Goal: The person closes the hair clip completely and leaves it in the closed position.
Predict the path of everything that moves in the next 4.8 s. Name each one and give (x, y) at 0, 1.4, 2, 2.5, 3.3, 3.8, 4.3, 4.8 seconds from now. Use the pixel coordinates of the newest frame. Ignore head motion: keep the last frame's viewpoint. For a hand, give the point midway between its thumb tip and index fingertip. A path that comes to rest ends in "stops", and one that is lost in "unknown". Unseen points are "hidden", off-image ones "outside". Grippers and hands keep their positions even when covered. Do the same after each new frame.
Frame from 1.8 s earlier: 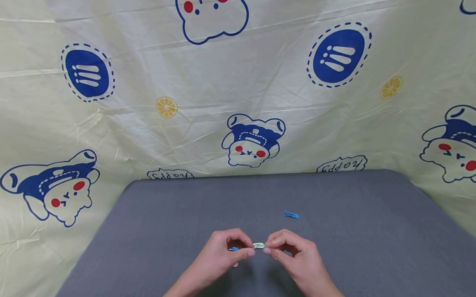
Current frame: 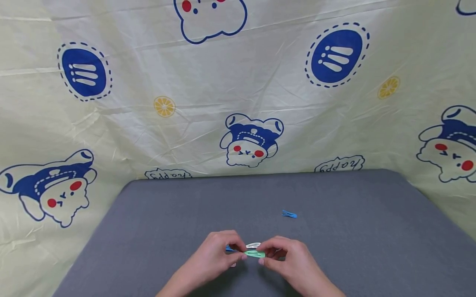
left hand: (255, 253) (255, 257) (255, 261) (255, 261) (257, 253) (259, 230) (262, 218) (274, 213)
right hand: (265, 252) (269, 260) (267, 260) (267, 260) (270, 253) (279, 243) (296, 226) (302, 215)

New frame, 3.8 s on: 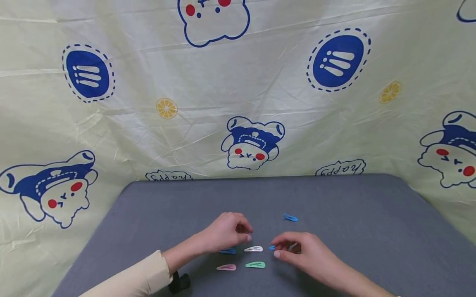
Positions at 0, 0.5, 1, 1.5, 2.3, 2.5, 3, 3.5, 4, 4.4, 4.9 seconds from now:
blue snap hair clip: (291, 218) (291, 218) (291, 218) (291, 218) (290, 219) (289, 219) (288, 222) (287, 219) (284, 216) (278, 218) (274, 221)
left hand: (259, 233) (262, 221) (275, 217) (284, 215) (282, 216) (283, 216) (281, 217) (276, 214) (271, 213) (265, 215) (261, 218)
right hand: (280, 247) (297, 230) (303, 219) (302, 216) (300, 217) (300, 218) (298, 219) (297, 216) (294, 214) (289, 216) (286, 219)

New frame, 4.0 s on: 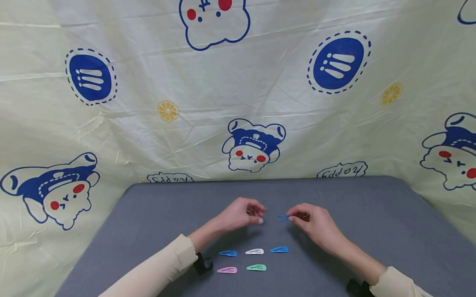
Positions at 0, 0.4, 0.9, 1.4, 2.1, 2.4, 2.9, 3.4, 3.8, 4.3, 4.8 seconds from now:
blue snap hair clip: (285, 218) (279, 220) (275, 223) (273, 233) (271, 242) (270, 244) (269, 245) (264, 248) (263, 247) (264, 249) (265, 254)
left hand: (272, 215) (266, 217) (262, 220) (257, 229) (259, 240) (259, 241) (266, 246) (271, 251) (268, 248) (267, 250) (268, 253)
right hand: (296, 216) (290, 218) (287, 221) (286, 230) (284, 241) (283, 242) (281, 242) (277, 247) (276, 245) (277, 246) (277, 250)

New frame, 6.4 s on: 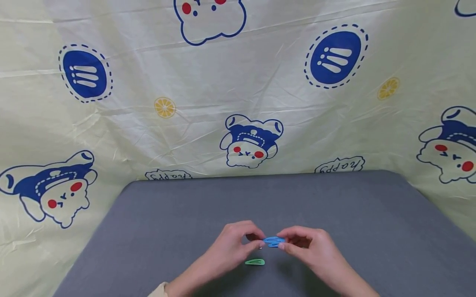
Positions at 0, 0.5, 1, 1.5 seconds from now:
blue snap hair clip: (274, 241) (281, 249) (282, 253) (282, 255)
left hand: (273, 242) (281, 251) (283, 255) (282, 256)
right hand: (284, 240) (292, 247) (292, 251) (292, 253)

